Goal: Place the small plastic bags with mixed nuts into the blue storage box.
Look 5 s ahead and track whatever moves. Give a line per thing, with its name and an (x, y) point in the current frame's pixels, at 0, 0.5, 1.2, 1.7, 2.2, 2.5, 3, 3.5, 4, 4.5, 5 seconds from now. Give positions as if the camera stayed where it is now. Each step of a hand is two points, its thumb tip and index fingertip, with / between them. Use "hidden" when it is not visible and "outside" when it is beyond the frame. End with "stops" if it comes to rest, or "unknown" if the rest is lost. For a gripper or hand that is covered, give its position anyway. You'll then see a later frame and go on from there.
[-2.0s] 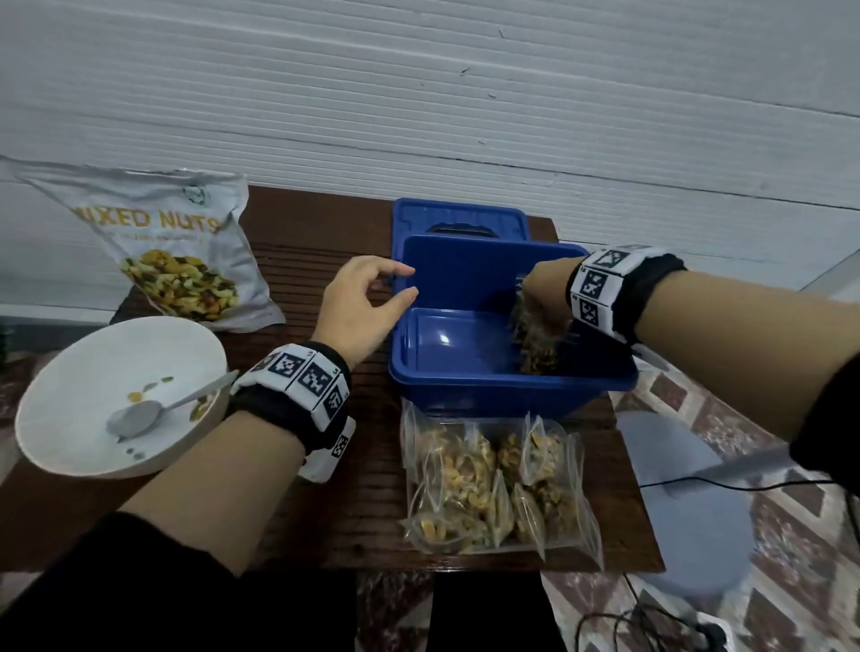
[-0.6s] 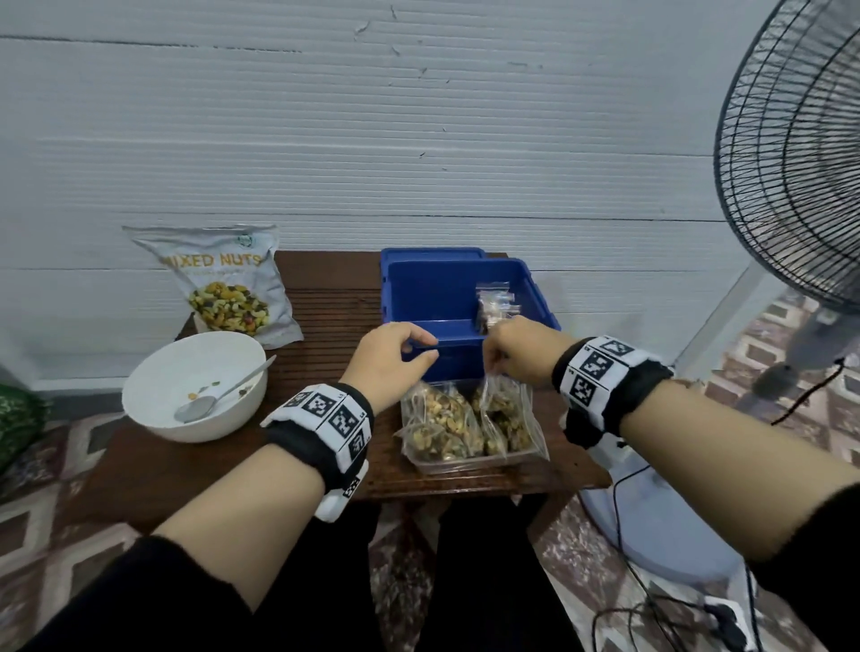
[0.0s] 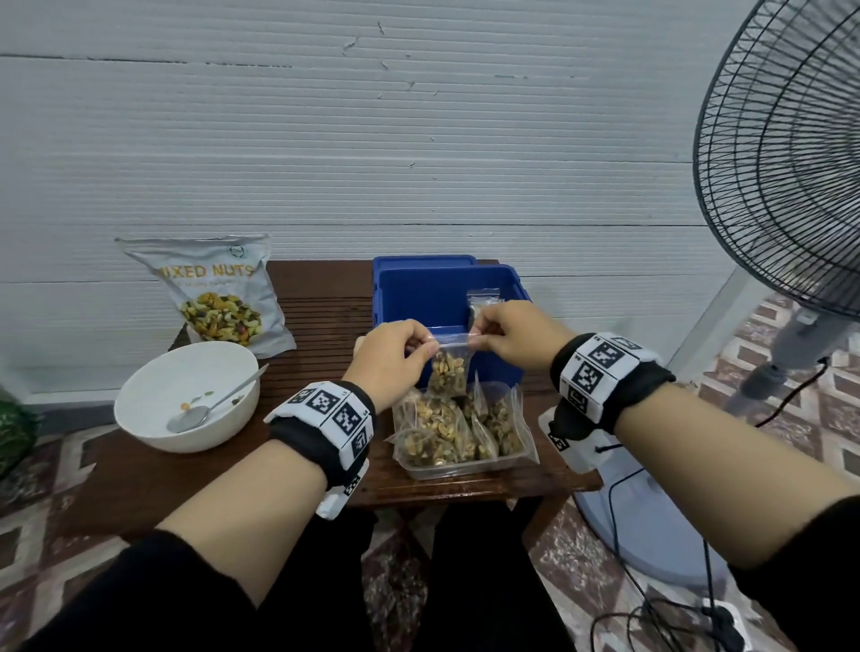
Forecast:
small clear bag of mixed nuts: (450, 367) (436, 366) (443, 367) (475, 290) (500, 318) (496, 330) (492, 333) (495, 330) (495, 330) (495, 330) hidden
small clear bag of mixed nuts: hidden hidden hidden hidden hidden hidden hidden hidden (418, 449) (426, 430) (431, 364)
left hand: (439, 345)/(438, 352) (437, 345)/(437, 347) (438, 345)/(432, 329) (385, 293)/(384, 298) (380, 292)/(387, 291) (388, 295)/(395, 293) (392, 295)/(396, 293) (400, 305)/(401, 303) (395, 348)/(397, 347) (411, 356)/(413, 377) (416, 340)/(416, 339)
right hand: (468, 344)/(471, 345) (454, 350)/(456, 347) (450, 349)/(452, 349) (487, 270)/(495, 273) (500, 312)/(501, 308) (506, 325)/(510, 326) (501, 327)/(503, 328) (466, 322)/(460, 316) (408, 449)/(417, 428) (425, 413)/(432, 418) (439, 334)/(443, 341)

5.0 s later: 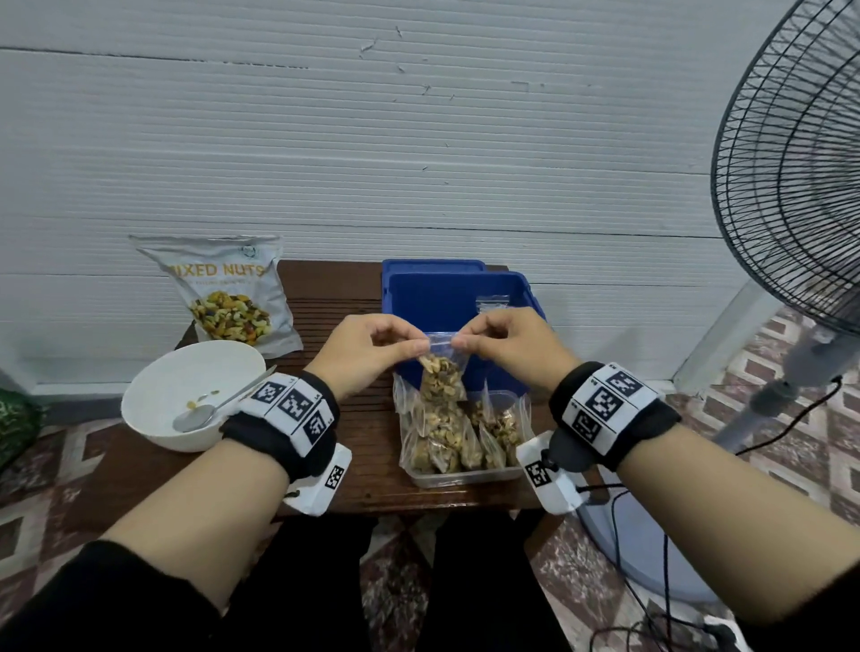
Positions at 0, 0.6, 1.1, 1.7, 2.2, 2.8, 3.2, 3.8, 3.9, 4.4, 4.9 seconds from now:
small clear bag of mixed nuts: (441, 372) (428, 375) (427, 373) (427, 372) (425, 371) (431, 366) (501, 303) (498, 328) (497, 328) (501, 328) (506, 333)
left hand: (427, 348)/(427, 346) (422, 348)/(425, 340) (428, 345)/(428, 347) (416, 351)/(416, 335) (411, 346)/(416, 335) (423, 341)/(423, 328) (388, 297)/(393, 294) (402, 283)/(412, 286) (403, 285)/(412, 288) (404, 289)/(414, 291) (416, 324)/(422, 322)
right hand: (450, 343)/(454, 349) (453, 348)/(456, 355) (443, 351)/(442, 352) (438, 353)/(438, 352) (433, 353)/(435, 353) (439, 343)/(440, 350) (507, 273)/(508, 275) (521, 323)/(504, 334) (519, 326)/(503, 337) (522, 332)/(505, 335) (462, 358)/(459, 349)

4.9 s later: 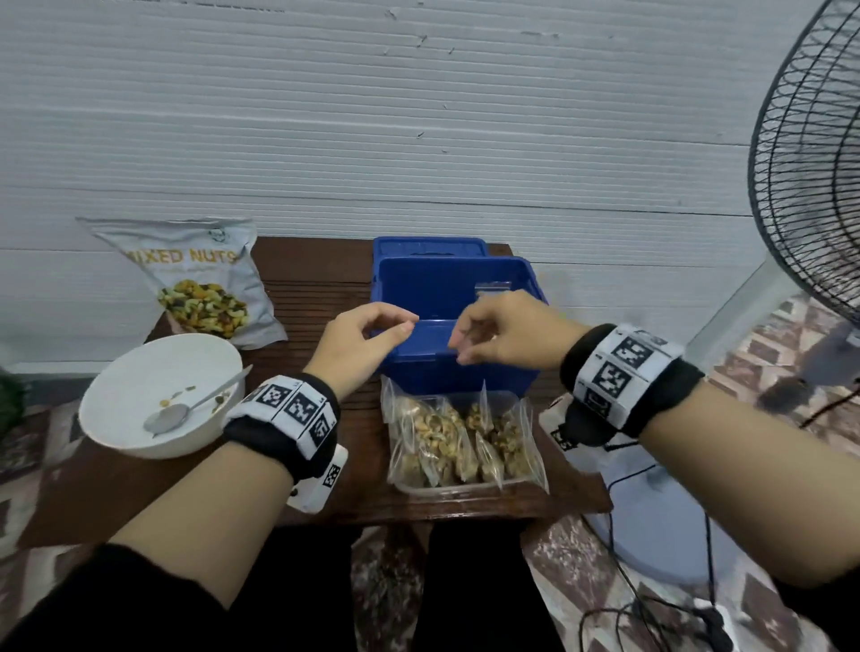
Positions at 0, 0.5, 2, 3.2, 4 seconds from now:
small clear bag of mixed nuts: hidden (417, 428) (443, 388) (449, 386) (443, 381)
left hand: (408, 326)/(415, 324) (398, 366)/(412, 365) (435, 367)/(433, 370) (444, 366)/(444, 361) (433, 355)/(434, 339)
right hand: (459, 366)/(455, 356) (405, 432)/(419, 413) (469, 363)/(494, 349) (463, 363)/(487, 346) (452, 360)/(458, 349)

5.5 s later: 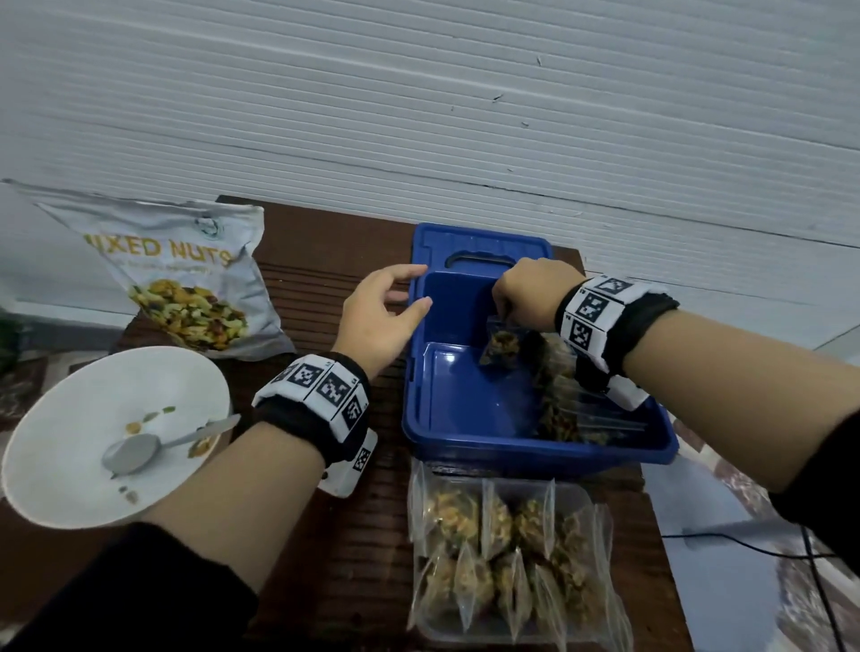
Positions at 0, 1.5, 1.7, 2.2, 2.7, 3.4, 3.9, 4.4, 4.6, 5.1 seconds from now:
small clear bag of mixed nuts: (585, 591) (593, 613) (594, 604) (610, 614) (563, 587) (553, 609) (571, 512) (528, 369) (511, 366) (502, 360)
left hand: (426, 300)/(423, 269) (459, 520)/(446, 457) (481, 523)/(474, 474) (598, 555)/(603, 553) (561, 524)/(567, 542) (550, 520)/(557, 509) (490, 422)/(489, 412) (429, 324)/(422, 298) (428, 331)/(432, 290) (424, 329)/(426, 285)
right hand: (510, 316)/(500, 317) (587, 639)/(613, 633) (605, 631)/(612, 617) (621, 578)/(640, 594) (606, 530)/(604, 527) (557, 527)/(577, 547) (583, 436)/(587, 446) (537, 344)/(525, 338) (525, 340)/(510, 345) (517, 328)/(508, 326)

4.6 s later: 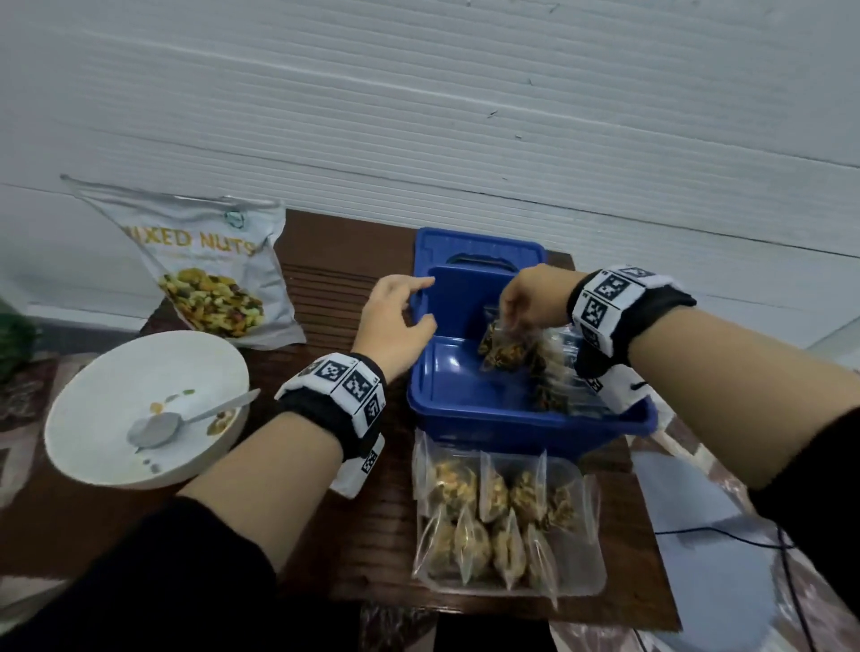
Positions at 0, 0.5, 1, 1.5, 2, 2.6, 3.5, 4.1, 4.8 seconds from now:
small clear bag of mixed nuts: (453, 483) (453, 483) (453, 483) (453, 483) (458, 478) (475, 481) (494, 490) (489, 502) (500, 501)
left hand: (430, 316)/(433, 280) (426, 316)/(428, 276) (433, 319)/(411, 291) (435, 400)/(404, 411) (449, 465)/(451, 462) (457, 469)/(462, 474) (484, 471)/(489, 478) (497, 482)/(502, 488) (492, 478)/(503, 460)
right hand: (518, 327)/(505, 332) (511, 317)/(503, 317) (506, 314)/(507, 307) (475, 414)/(477, 411) (462, 472)/(449, 443) (509, 474)/(512, 487) (529, 477)/(531, 493) (519, 485)/(522, 500) (516, 482)/(528, 505)

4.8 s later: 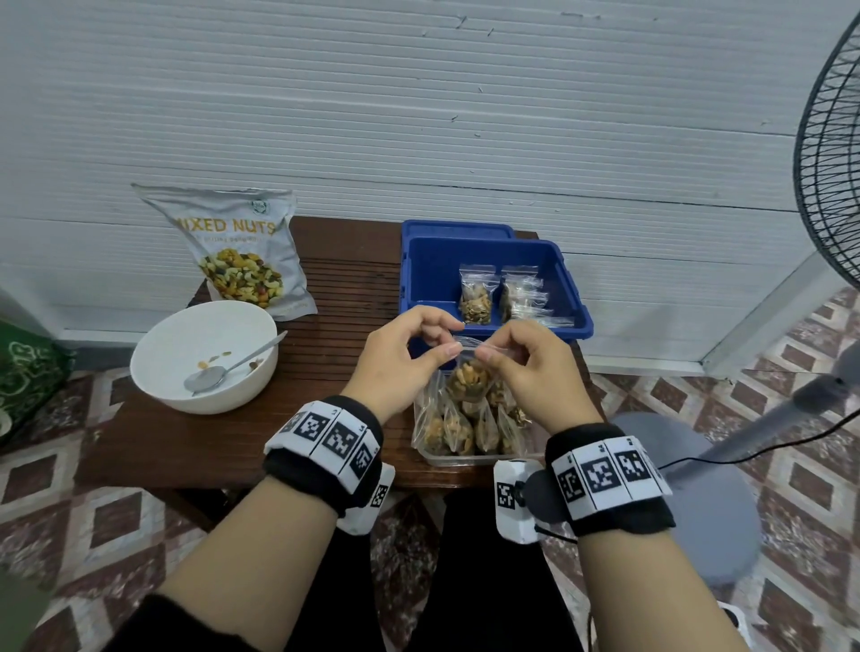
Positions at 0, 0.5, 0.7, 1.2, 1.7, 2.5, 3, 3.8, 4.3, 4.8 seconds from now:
small clear bag of mixed nuts: (469, 375) (486, 268) (494, 274) (473, 304) (475, 305) (484, 303) stops
small clear bag of mixed nuts: hidden (532, 404) (532, 404) (532, 404) (532, 404) (532, 404) (531, 403) (531, 372) (521, 371) (515, 369)
left hand: (458, 349)/(463, 332) (402, 262)/(403, 257) (407, 261)/(400, 247) (411, 264)/(411, 243) (412, 262)/(407, 240) (443, 318)/(414, 281) (452, 350)/(418, 304) (521, 344)/(525, 341) (516, 343)/(519, 343) (505, 340)/(514, 341)
right hand: (477, 354)/(484, 362) (492, 242)/(494, 243) (492, 257)/(491, 256) (483, 280)/(479, 289) (479, 273)/(477, 275) (519, 343)/(543, 358) (540, 395)/(560, 411) (556, 346)/(550, 354) (550, 349)/(565, 334) (532, 345)/(534, 349)

